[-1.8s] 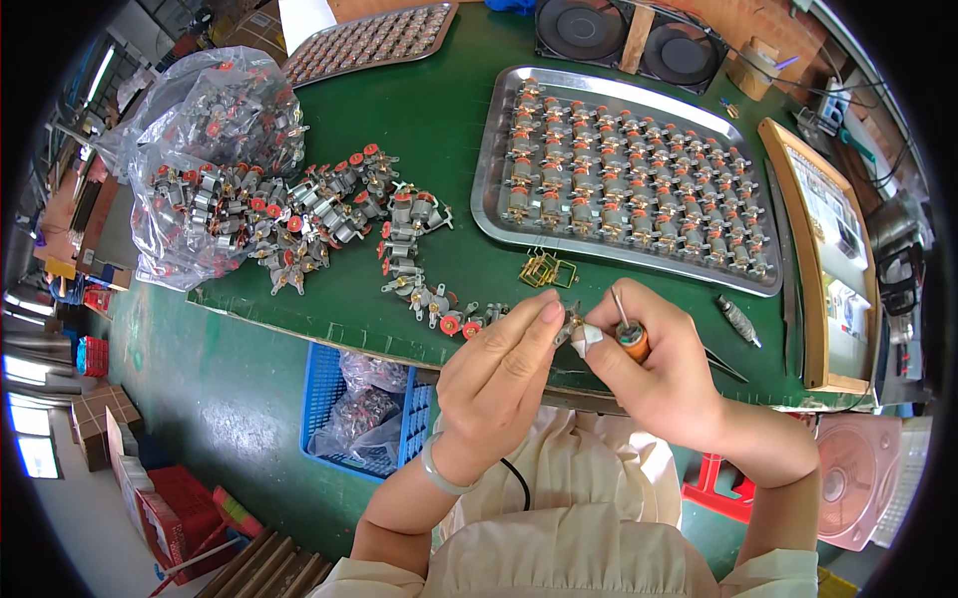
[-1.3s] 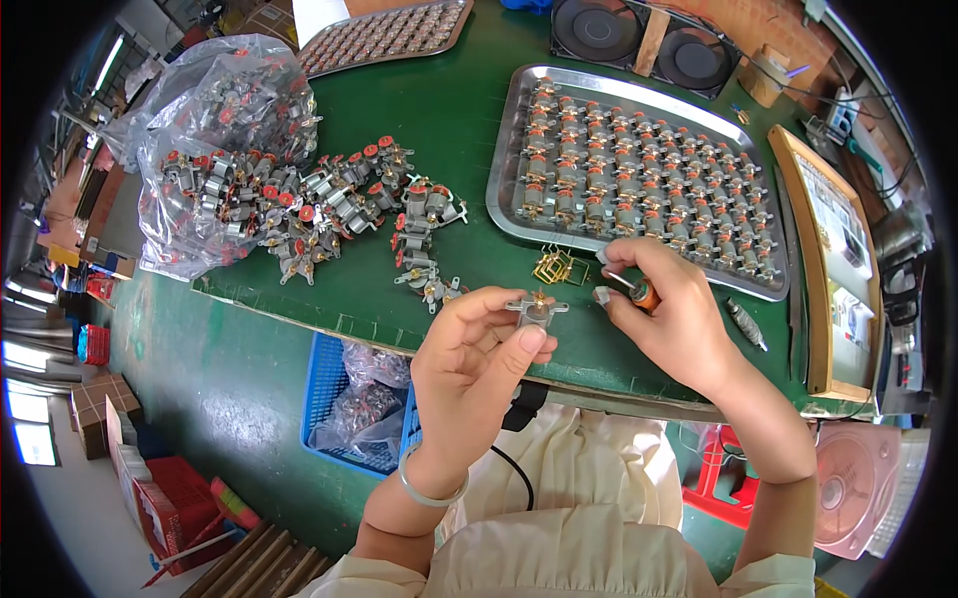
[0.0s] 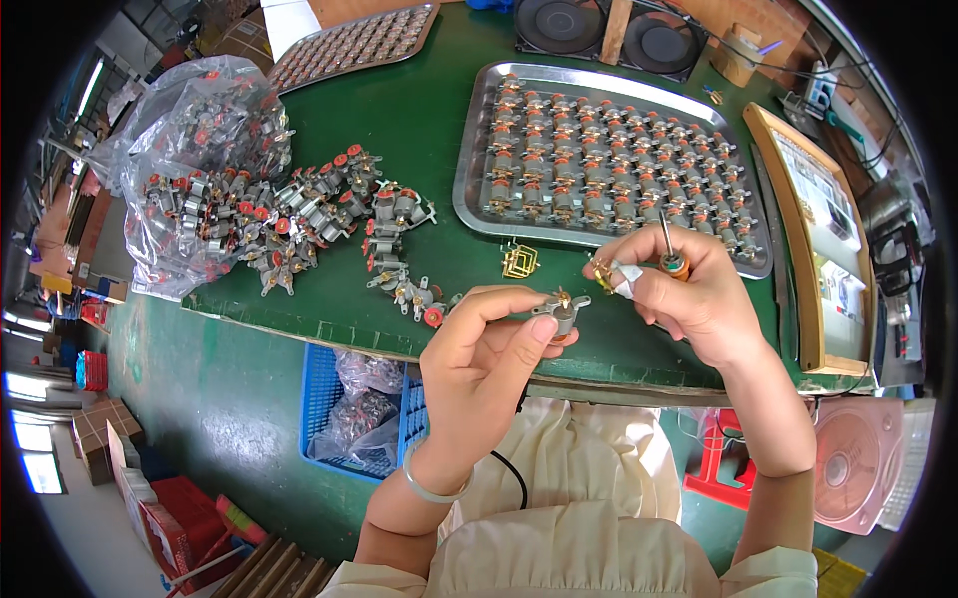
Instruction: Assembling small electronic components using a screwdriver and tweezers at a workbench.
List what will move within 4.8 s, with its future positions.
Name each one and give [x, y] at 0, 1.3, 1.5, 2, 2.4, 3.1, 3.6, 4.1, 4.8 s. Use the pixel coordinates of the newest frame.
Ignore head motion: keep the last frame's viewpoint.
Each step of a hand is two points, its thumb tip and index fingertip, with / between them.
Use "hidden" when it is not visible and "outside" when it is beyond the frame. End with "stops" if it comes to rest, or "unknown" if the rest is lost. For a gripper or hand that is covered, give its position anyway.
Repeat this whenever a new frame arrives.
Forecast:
orange-handled screwdriver: [672, 262] [676, 288] [681, 287] [684, 291] [655, 357] [646, 371] [660, 369] [658, 372] [700, 263]
small metal component with red cap: [561, 311] [597, 289] [602, 289] [607, 293] [577, 288] [582, 292] [597, 306] [598, 302] [630, 322]
left hand: [542, 319]/[540, 299] [581, 291]/[574, 269] [587, 291]/[580, 270] [593, 295]/[586, 274] [566, 293]/[557, 259] [568, 309]/[556, 251] [580, 328]/[564, 263] [583, 319]/[568, 260] [621, 339]/[627, 300]
right hand: [625, 284]/[626, 278] [627, 293]/[625, 260] [626, 293]/[631, 253] [632, 299]/[637, 261] [653, 370]/[659, 323] [685, 354]/[632, 359] [686, 372]/[654, 362] [681, 351]/[651, 365] [705, 269]/[717, 187]

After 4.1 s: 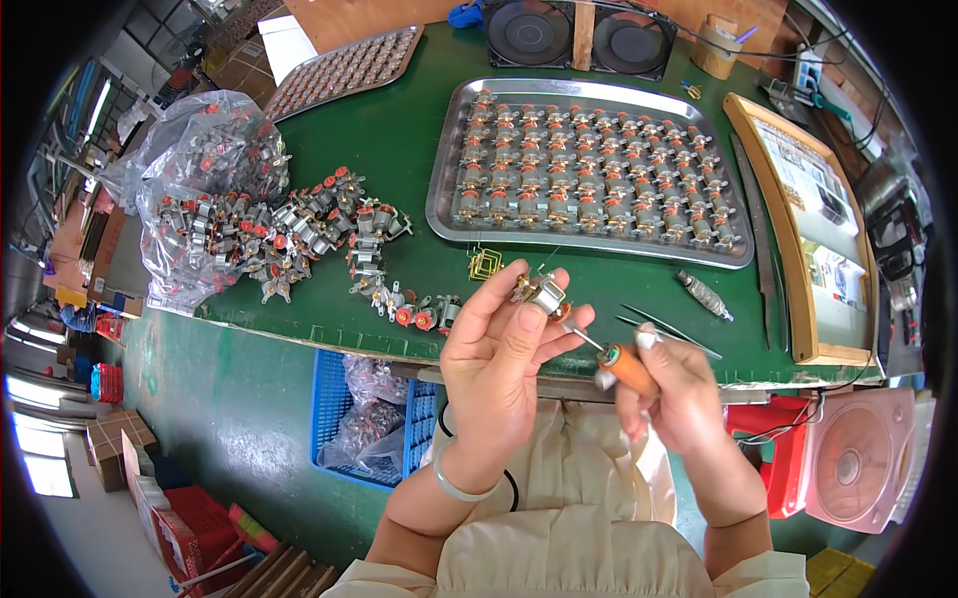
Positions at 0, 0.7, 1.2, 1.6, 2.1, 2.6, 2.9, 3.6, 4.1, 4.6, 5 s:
orange-handled screwdriver: [621, 363] [641, 248] [635, 250] [633, 250] [640, 246] [634, 243] [634, 243] [643, 245] [636, 253] [621, 250] [633, 257]
small metal component with red cap: [545, 295] [593, 315] [587, 319] [596, 318] stops
left hand: [527, 311]/[516, 258] [585, 333]/[589, 295] stops
right hand: [643, 341]/[616, 357] [646, 253]/[654, 171] [665, 251]/[639, 180] [644, 230]/[632, 179] [674, 223]/[654, 169] [672, 227]/[646, 172] [671, 227]/[646, 170] [679, 223]/[656, 170] [644, 219]/[639, 181] [642, 226]/[631, 167] [628, 240]/[637, 212]

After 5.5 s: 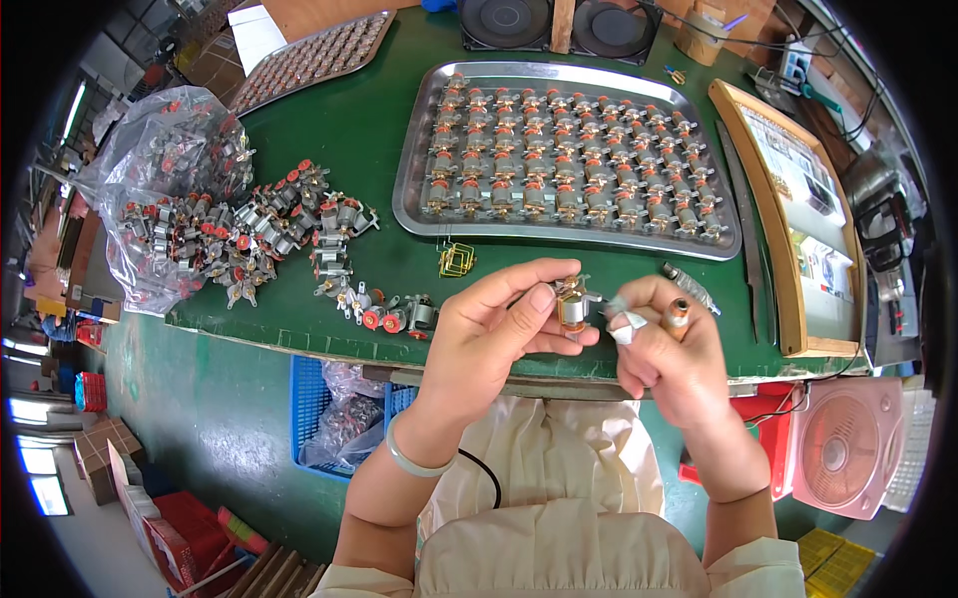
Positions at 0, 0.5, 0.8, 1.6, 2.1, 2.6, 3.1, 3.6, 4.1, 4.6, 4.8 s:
orange-handled screwdriver: [675, 318] [687, 307] [707, 313] [631, 357] [622, 354] [662, 342] [657, 345] [664, 329] [664, 345] [664, 342] [682, 342]
metal tweezers: [648, 320] [648, 320] [648, 320] [648, 320] [648, 320] [648, 320] [648, 320] [648, 320] [648, 320] [648, 320] [640, 297]
small metal component with red cap: [572, 305] [588, 321] [598, 321] [554, 270] [560, 266] [581, 300] [586, 311] [603, 317] [591, 303] [560, 294] [573, 288]
small rectangular brass frame: [564, 305] [577, 315] [585, 321] hidden hidden [571, 303] hidden hidden hidden hidden hidden
right hand: [624, 313]/[620, 303] [634, 302]/[625, 280] [668, 303]/[649, 289] [621, 366]/[636, 337] [646, 334]/[601, 334] [625, 355]/[609, 309] [607, 345]/[593, 314] [620, 350]/[610, 322] [614, 337]/[608, 301] [648, 330]/[655, 293] [658, 332]/[662, 307]

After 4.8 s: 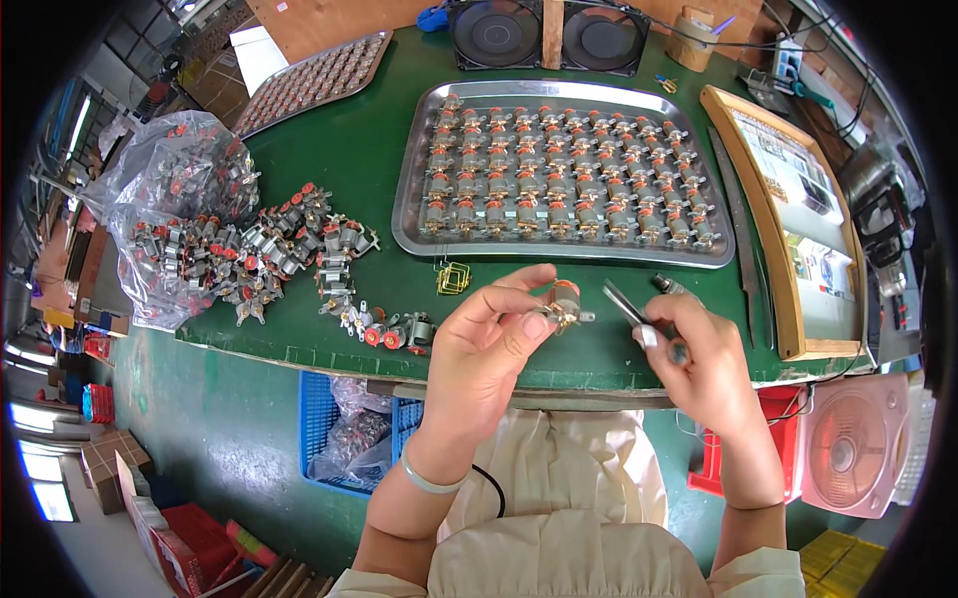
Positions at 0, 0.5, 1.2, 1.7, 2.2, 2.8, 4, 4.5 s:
orange-handled screwdriver: [677, 353] [663, 369] [669, 344] [655, 327] [630, 340] [703, 349] [661, 333] [671, 346]
metal tweezers: [632, 309] [586, 338] [594, 323] [574, 317] [557, 306] [633, 364] [601, 362] [596, 350]
small metal component with red cap: [564, 303] [554, 301] [563, 298] [513, 271] [525, 283] [523, 290] [545, 304] [542, 290]
small rectangular brass frame: hidden [545, 298] [554, 297] [535, 290] [514, 283] [512, 291] [533, 301] [531, 289]
left hand: [538, 316]/[540, 306] [550, 332]/[535, 304] [558, 331]/[539, 277] [495, 295]/[500, 227] [527, 320]/[485, 235] [523, 326]/[490, 243] [540, 337]/[512, 249] [541, 328]/[501, 234]
right hand: [653, 344]/[656, 319] [618, 360]/[603, 333] [620, 336]/[620, 302] [609, 327]/[612, 292] [588, 322]/[582, 286] [639, 367]/[620, 346] [605, 364]/[580, 352] [614, 371]/[597, 345]

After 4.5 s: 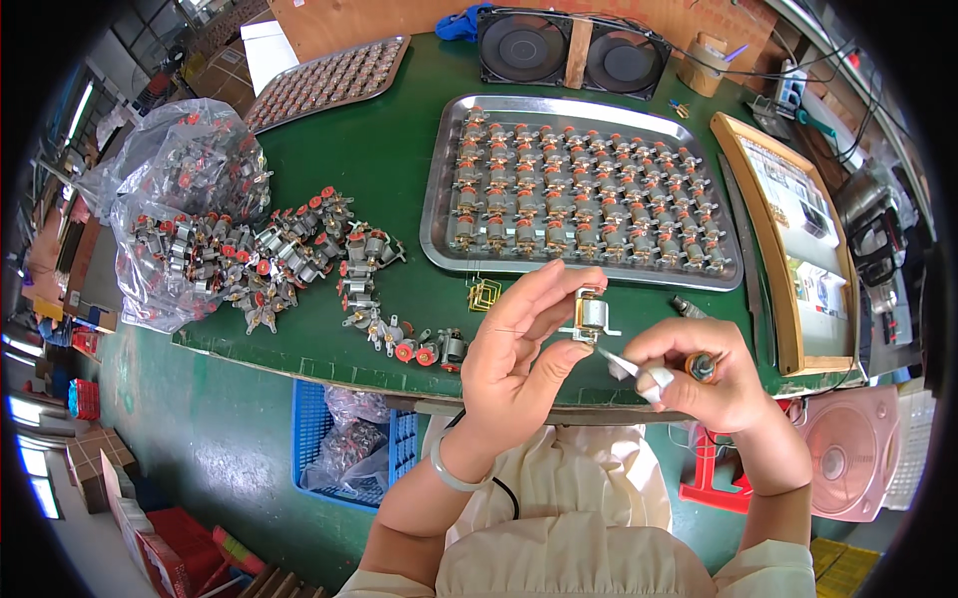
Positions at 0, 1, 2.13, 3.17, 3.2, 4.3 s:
orange-handled screwdriver: [699, 366] hidden [617, 112] [688, 161] [687, 159] [667, 184]
metal tweezers: [632, 369] [652, 355] stops
small metal component with red cap: [591, 314] [535, 109] hidden hidden hidden hidden
left hand: [586, 350]/[555, 258] [519, 354]/[483, 262] outside outside outside outside
right hand: [647, 388]/[633, 365] [565, 125]/[553, 110] [595, 122]/[586, 110] [657, 170]/[644, 151] [658, 170]/[645, 152] [652, 192]/[643, 177]

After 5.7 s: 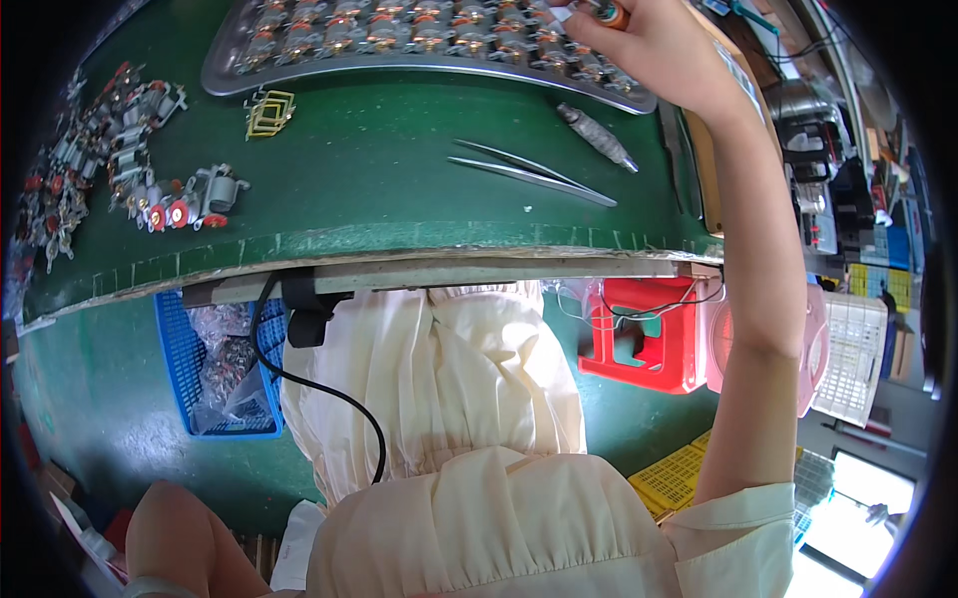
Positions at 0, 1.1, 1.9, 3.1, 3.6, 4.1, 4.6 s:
orange-handled screwdriver: [608, 12] [526, 68] [311, 151] [331, 118] [329, 117] [344, 125] [411, 70]
small metal component with red cap: [220, 196] [220, 196] [259, 206] [213, 210] [199, 170] [227, 106] [109, 187]
left hand: outside [132, 243]/[141, 203] [216, 221]/[206, 184] [235, 244]/[207, 152] [218, 207]/[202, 128] [242, 164]/[207, 100] [100, 214]/[99, 170]
right hand: [584, 18]/outside [463, 97]/[446, 68] [303, 217]/[288, 173] [288, 187]/[214, 128] [293, 146]/[213, 102] [298, 119]/[295, 76] [358, 107]/[358, 65]

